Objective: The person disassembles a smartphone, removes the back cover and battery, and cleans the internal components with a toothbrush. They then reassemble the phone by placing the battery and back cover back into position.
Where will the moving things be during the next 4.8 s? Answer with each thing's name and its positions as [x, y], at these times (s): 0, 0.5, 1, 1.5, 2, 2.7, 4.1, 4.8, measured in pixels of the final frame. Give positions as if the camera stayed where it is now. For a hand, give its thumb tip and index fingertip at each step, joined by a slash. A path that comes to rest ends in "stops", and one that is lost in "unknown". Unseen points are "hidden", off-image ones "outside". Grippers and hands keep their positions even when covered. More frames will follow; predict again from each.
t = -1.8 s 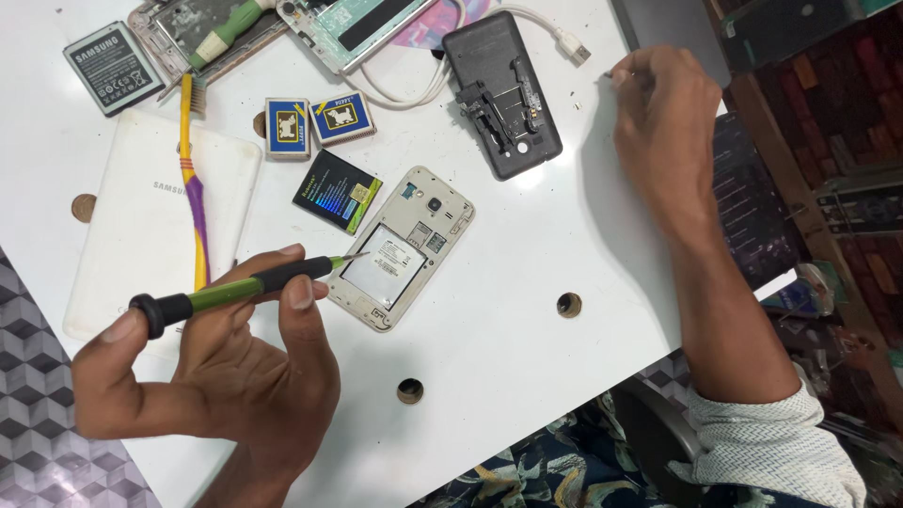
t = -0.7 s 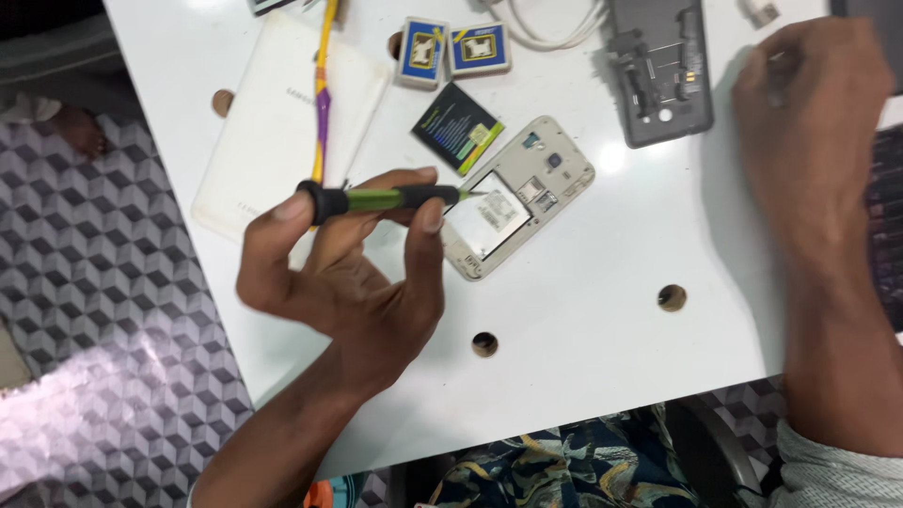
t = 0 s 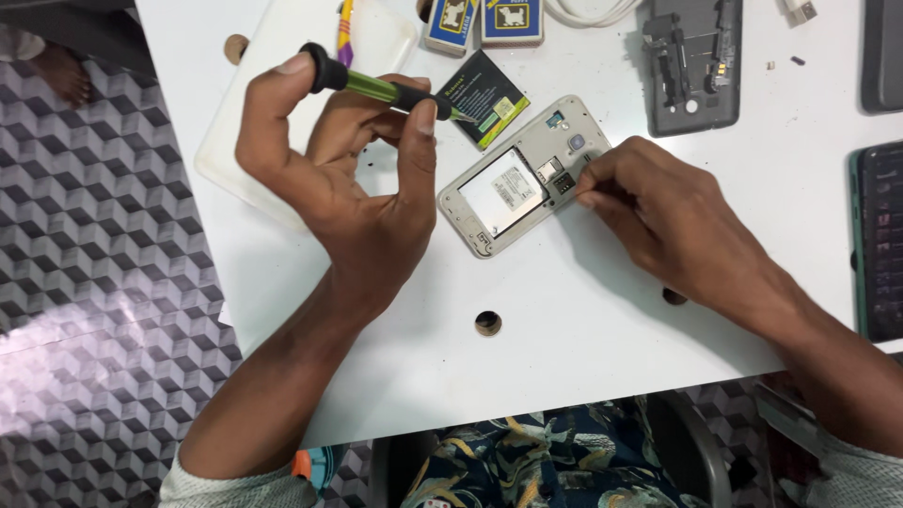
green and black screwdriver: [381, 90] [386, 85] [391, 73] [444, 81] [488, 105] [514, 163] [530, 156] [523, 163]
beige smartphone without back cover: [523, 176] [523, 176] [523, 176] [523, 176] [523, 176] [561, 194] stops
left hand: [425, 109]/[313, 91] [429, 104]/[337, 53] [419, 85]/[337, 27] [460, 118]/[405, 34] [492, 150]/[480, 50] [509, 199]/[537, 121] [518, 187]/[548, 109] [513, 199]/[543, 121]
right hand: [586, 210]/[587, 196] [619, 152]/[629, 140] [689, 89]/[693, 76] [662, 102]/[676, 95] [671, 101]/[678, 82] [624, 117]/[623, 97] [610, 120]/[603, 99] [606, 134]/[604, 112]

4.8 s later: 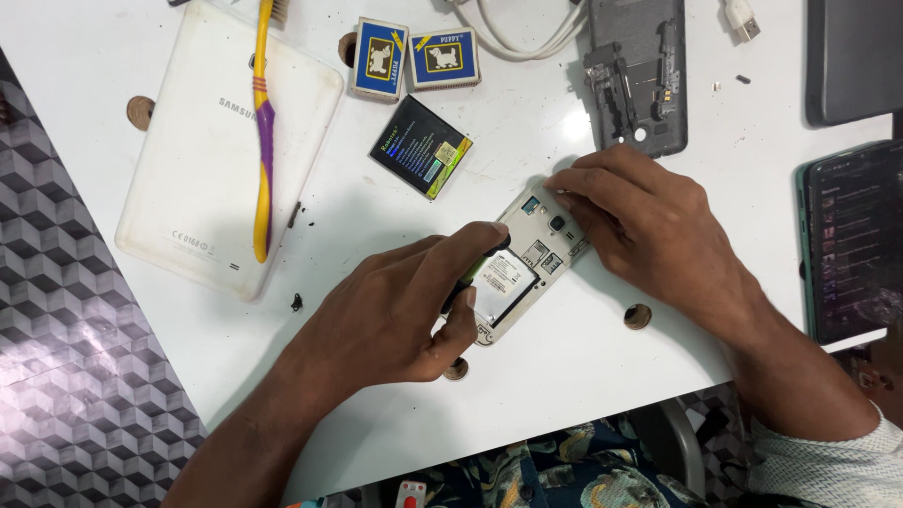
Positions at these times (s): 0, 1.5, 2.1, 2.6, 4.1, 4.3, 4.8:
green and black screwdriver: [473, 268] [461, 262] [473, 259] [471, 248] [410, 225] [401, 222] [419, 228]
beige smartphone without back cover: [521, 261] [514, 260] [522, 253] [540, 265] [502, 295] [503, 285] [502, 281]
left hand: [466, 300]/[489, 226] [455, 296]/[471, 217] [465, 281]/[480, 211] [475, 271]/[455, 184] [438, 225]/[365, 225] [432, 223]/[361, 228] [449, 236]/[406, 219]
right hand: [562, 207]/[558, 184] [555, 259]/[557, 174] [563, 243]/[566, 153] [587, 254]/[560, 141] [513, 294]/[502, 202] [521, 282]/[509, 196] [519, 282]/[505, 192]

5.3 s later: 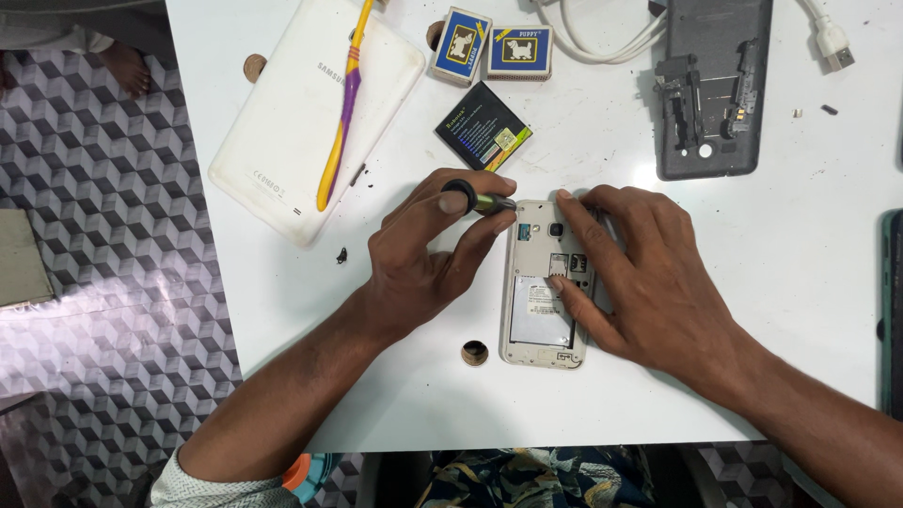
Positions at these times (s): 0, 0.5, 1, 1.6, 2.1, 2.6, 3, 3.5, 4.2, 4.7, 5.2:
green and black screwdriver: [481, 202] [485, 199] [503, 196] [512, 191] [510, 189] [511, 189] [521, 185] [543, 190] [528, 200] [505, 195] [518, 199]
left hand: [504, 219]/[478, 186] [509, 219]/[481, 188] [510, 218]/[505, 183] [536, 228]/[513, 179] [537, 217]/[501, 171] [543, 213]/[509, 168] [528, 216]/[522, 171] [520, 229]/[547, 193] [539, 221]/[539, 182] [531, 227]/[513, 178] [535, 223]/[527, 186]

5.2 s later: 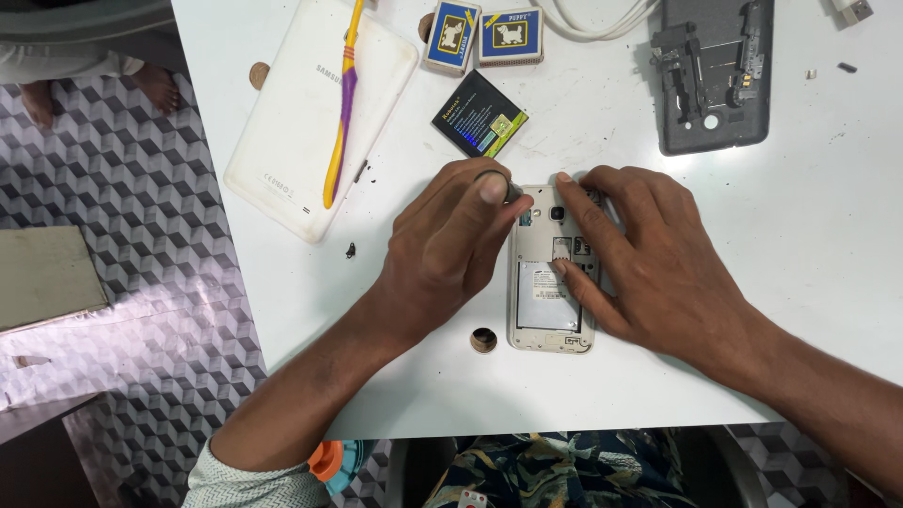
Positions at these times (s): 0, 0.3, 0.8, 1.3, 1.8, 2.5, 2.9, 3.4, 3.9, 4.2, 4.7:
green and black screwdriver: [504, 186] [509, 192] [500, 190] [511, 189] [508, 180] [503, 168] [507, 173] [387, 149] [581, 426] [578, 426] [569, 390]
beige smartphone without back cover: [553, 268] [553, 266] [554, 269] [550, 271] [549, 268] [552, 263] [553, 264] [552, 261] [560, 234] stops
left hand: [530, 211]/[499, 169] [517, 209]/[539, 163] [540, 209]/[490, 165] [531, 203]/[510, 174] [522, 203]/[528, 171] [520, 191]/[497, 154] [532, 205]/[501, 154] [445, 168]/[347, 139] [561, 445]/[549, 397] outside/[557, 369] [562, 384]/[576, 475]
right hand: [562, 270]/[566, 182] [563, 268]/[565, 180] [565, 269]/[564, 180] [559, 265]/[563, 178] [560, 264]/[563, 176] [562, 262]/[564, 171] [565, 264]/[566, 174] [565, 260]/[564, 172] [584, 246]/[613, 158] [579, 246]/[611, 158] [611, 263]/[602, 174]

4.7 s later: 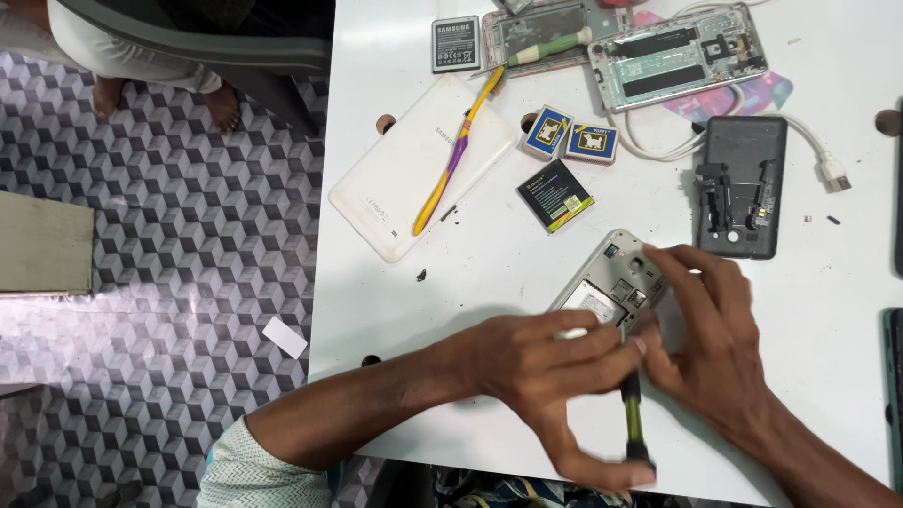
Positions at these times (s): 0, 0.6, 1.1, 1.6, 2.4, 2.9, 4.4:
green and black screwdriver: [632, 406] [625, 361] [755, 247] [742, 235] [647, 247] [645, 243] [636, 241]
beige smartphone without back cover: [607, 289] [613, 288] [613, 313] [613, 313] [597, 303] [590, 291] [600, 286]
yellow and purple toothbrush: [459, 148] [459, 148] [459, 148] [461, 149] [499, 293] [497, 321] [500, 347]
left hand: [618, 406]/[641, 474] [612, 371]/[622, 398] [494, 208]/[465, 181] [461, 176]/[451, 166] [477, 315]/[497, 285] [465, 326]/[504, 308] [466, 361]/[500, 340]
right hand: [646, 326]/[656, 251] [622, 354]/[611, 298] [746, 278]/[697, 275] [688, 256]/[720, 267] [635, 267]/[654, 242] [632, 267]/[651, 238] [640, 265]/[638, 221]

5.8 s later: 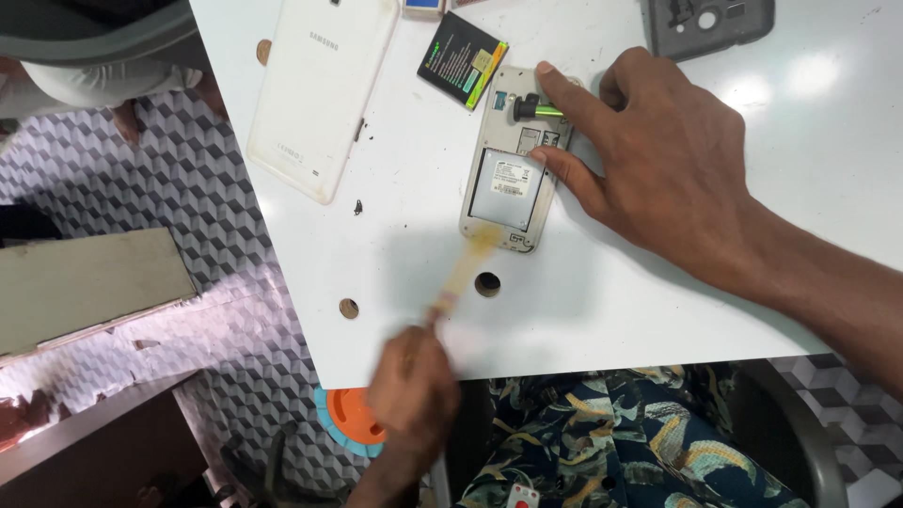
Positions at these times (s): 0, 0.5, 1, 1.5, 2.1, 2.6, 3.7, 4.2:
green and black screwdriver: [550, 110] [551, 123] [575, 91] [565, 87] [566, 86] [567, 88] [583, 125] [587, 123]
beige smartphone without back cover: [516, 159] [567, 175] [604, 191] [594, 188] [592, 185] stops
yellow and purple toothbrush: [437, 310] [438, 289] [422, 218] [437, 243] [446, 239] [413, 236] [424, 222] [422, 215]
left hand: [430, 324]/[431, 301] [417, 309]/[430, 281] [407, 245]/[425, 216] [417, 251]/[412, 249] [418, 258]/[438, 229] [392, 255]/[408, 233] [420, 250]/[425, 228] [400, 242]/[416, 210]
right hand: [540, 164]/[549, 78] [584, 154]/[545, 102] [599, 158]/[570, 70] [594, 157]/[574, 72] [591, 157]/[571, 72] [587, 157]/[568, 73] [601, 235]/[632, 118] [599, 233]/[633, 116]

